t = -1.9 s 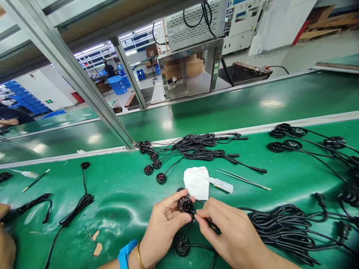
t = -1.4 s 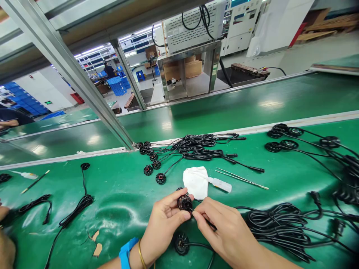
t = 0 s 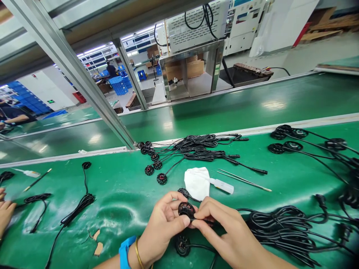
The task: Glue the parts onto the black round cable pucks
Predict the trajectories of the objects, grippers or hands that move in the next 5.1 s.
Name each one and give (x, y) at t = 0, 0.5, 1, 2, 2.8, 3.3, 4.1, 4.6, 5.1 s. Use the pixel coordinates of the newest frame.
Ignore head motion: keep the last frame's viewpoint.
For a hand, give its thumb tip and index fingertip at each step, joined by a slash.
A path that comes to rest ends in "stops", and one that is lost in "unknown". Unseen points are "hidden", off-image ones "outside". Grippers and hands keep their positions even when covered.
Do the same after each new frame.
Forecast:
black round puck with cable: (186, 211) (185, 207) (185, 209) (185, 209) (185, 208) (181, 201) stops
small translucent glue bottle: (223, 186) (223, 186) (223, 186) (230, 170) (226, 175) (238, 180) (234, 213) (234, 220) (235, 170)
left hand: (191, 219)/(185, 203) (189, 214)/(188, 196) (191, 216)/(189, 200) (192, 216)/(188, 201) (191, 213)/(187, 200) (186, 206)/(181, 195) stops
right hand: (195, 218)/(197, 224) (196, 213)/(198, 219) (194, 215)/(196, 220) (221, 171)/(221, 167) (218, 178)/(216, 170) (228, 180)/(227, 177) (222, 211)/(219, 203) (223, 215)/(218, 209) (226, 173)/(228, 169)

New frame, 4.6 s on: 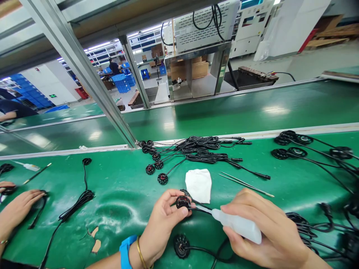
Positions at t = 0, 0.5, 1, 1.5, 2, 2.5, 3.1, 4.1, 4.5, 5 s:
black round puck with cable: (183, 203) (184, 204) (184, 206) (187, 210) (187, 210) (185, 214) (187, 210) (184, 212) stops
small translucent glue bottle: (239, 225) (240, 173) (227, 190) stops
metal tweezers: (247, 185) (247, 185) (247, 185) (247, 185) (247, 185) (247, 185) (247, 185) (215, 217) stops
left hand: (189, 207)/(183, 197) (189, 208)/(184, 198) (190, 211)/(185, 200) (193, 216)/(188, 201) (192, 216)/(191, 203) (187, 225)/(188, 209) (192, 217)/(185, 198) (191, 222)/(191, 206) (191, 222)/(193, 208) (192, 223)/(193, 209)
right hand: (226, 219)/(223, 213) (230, 176)/(232, 172) (222, 185)/(222, 184) (201, 217)/(197, 219) (201, 217)/(196, 220) (202, 220)/(198, 225) (199, 219)/(196, 222) (208, 217)/(202, 216) (209, 218)/(203, 217) (210, 221)/(201, 218)

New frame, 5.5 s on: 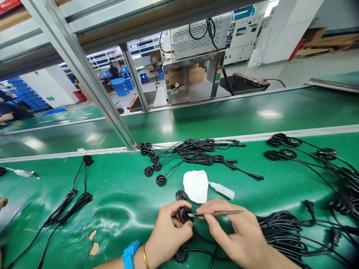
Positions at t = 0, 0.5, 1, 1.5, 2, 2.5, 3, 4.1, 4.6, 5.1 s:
black round puck with cable: (184, 215) (185, 215) (183, 213) (184, 214) (183, 210) (185, 206) (186, 209) (180, 237) stops
black round puck with cable: (149, 171) (149, 171) (149, 171) (149, 171) (149, 171) (149, 171) (149, 171) (148, 171) (159, 184) (179, 201)
metal tweezers: (217, 214) (214, 227) (224, 214) (224, 218) (235, 180) (248, 183) stops
left hand: (190, 226)/(193, 211) (192, 225)/(191, 209) (191, 223)/(189, 206) (190, 223)/(190, 207) (191, 218)/(187, 203) (192, 216)/(185, 197) (187, 220)/(186, 206) (151, 173)/(150, 165) (164, 188)/(163, 176) (181, 213)/(186, 196)
right hand: (208, 216)/(204, 216) (201, 220)/(201, 225) (210, 212)/(207, 217) (211, 209)/(207, 212) (229, 180)/(227, 177) (201, 216)/(195, 215) (201, 221)/(201, 226) (206, 160)/(204, 162) unknown

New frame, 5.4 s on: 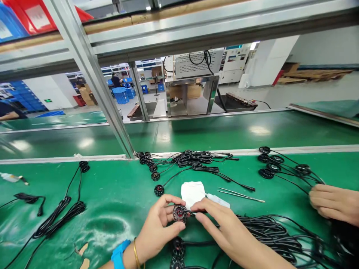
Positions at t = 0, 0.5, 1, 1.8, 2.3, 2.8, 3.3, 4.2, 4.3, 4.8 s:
black round puck with cable: (179, 213) (185, 217) (187, 225) (189, 225) (189, 218) (185, 217) (181, 219) (184, 218) stops
left hand: (184, 226)/(179, 205) (185, 231)/(188, 209) (179, 215)/(194, 222) (181, 220)/(190, 219) (186, 221)/(189, 208) (188, 222)/(189, 207) (186, 228)/(184, 217) (184, 224)/(187, 206) (185, 225)/(188, 208) (187, 222)/(188, 204)
right hand: (197, 215)/(191, 211) (208, 226)/(203, 221) (213, 222)/(202, 218) (225, 245)/(199, 231) (219, 247)/(195, 231) (211, 249)/(189, 233) (202, 244)/(186, 235) (195, 226)/(193, 229) (195, 224)/(193, 228) (196, 224)/(196, 223)

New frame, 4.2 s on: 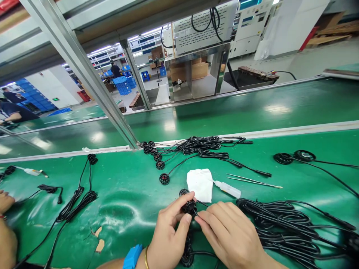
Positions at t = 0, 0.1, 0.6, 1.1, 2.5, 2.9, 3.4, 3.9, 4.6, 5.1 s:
small translucent glue bottle: (229, 190) (229, 190) (229, 190) (229, 190) (231, 180) (235, 175) (234, 180) (246, 188) (241, 204) (254, 206)
left hand: (190, 214)/(193, 195) (190, 215)/(194, 197) (192, 212)/(193, 193) (196, 217)/(195, 197) (200, 222)/(192, 205) (196, 216)/(190, 202) (196, 212)/(188, 199) (193, 209)/(186, 198) stops
right hand: (201, 216)/(199, 219) (201, 214)/(199, 218) (202, 214)/(202, 213) (207, 214)/(206, 218) (223, 181)/(222, 177) (224, 179)/(223, 173) (224, 184)/(222, 175) (234, 188)/(231, 185) (228, 203)/(227, 200) (240, 204)/(239, 200)

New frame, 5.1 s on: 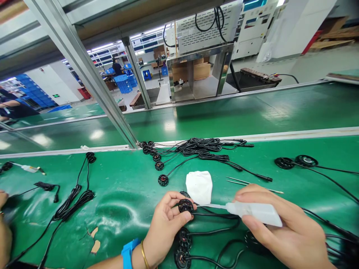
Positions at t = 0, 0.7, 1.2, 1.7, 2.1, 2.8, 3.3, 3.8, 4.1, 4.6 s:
black round puck with cable: (186, 207) (186, 208) (187, 211) (189, 213) (189, 213) (186, 214) (187, 218) (182, 204) (185, 207) (185, 210)
small translucent glue bottle: (256, 213) (257, 207) (230, 188) stops
metal tweezers: (255, 185) (255, 185) (255, 185) (255, 185) (255, 185) (255, 185) (255, 185) (255, 185) (239, 176) (226, 243)
left hand: (191, 212)/(185, 202) (192, 213)/(184, 203) (194, 217)/(186, 205) (195, 220)/(186, 206) (194, 217)/(189, 204) (192, 223)/(188, 208) (189, 226)/(189, 212) (188, 208)/(183, 193) (192, 219)/(188, 203) (191, 223)/(190, 204)
right hand: (240, 210)/(239, 206) (240, 204)/(239, 198) (220, 187)/(219, 183) (214, 208)/(210, 201) (205, 218)/(199, 219) (202, 220)/(201, 227) (205, 221)/(204, 227) (221, 197)/(217, 195) (248, 181)/(251, 190) (211, 230)/(208, 234)

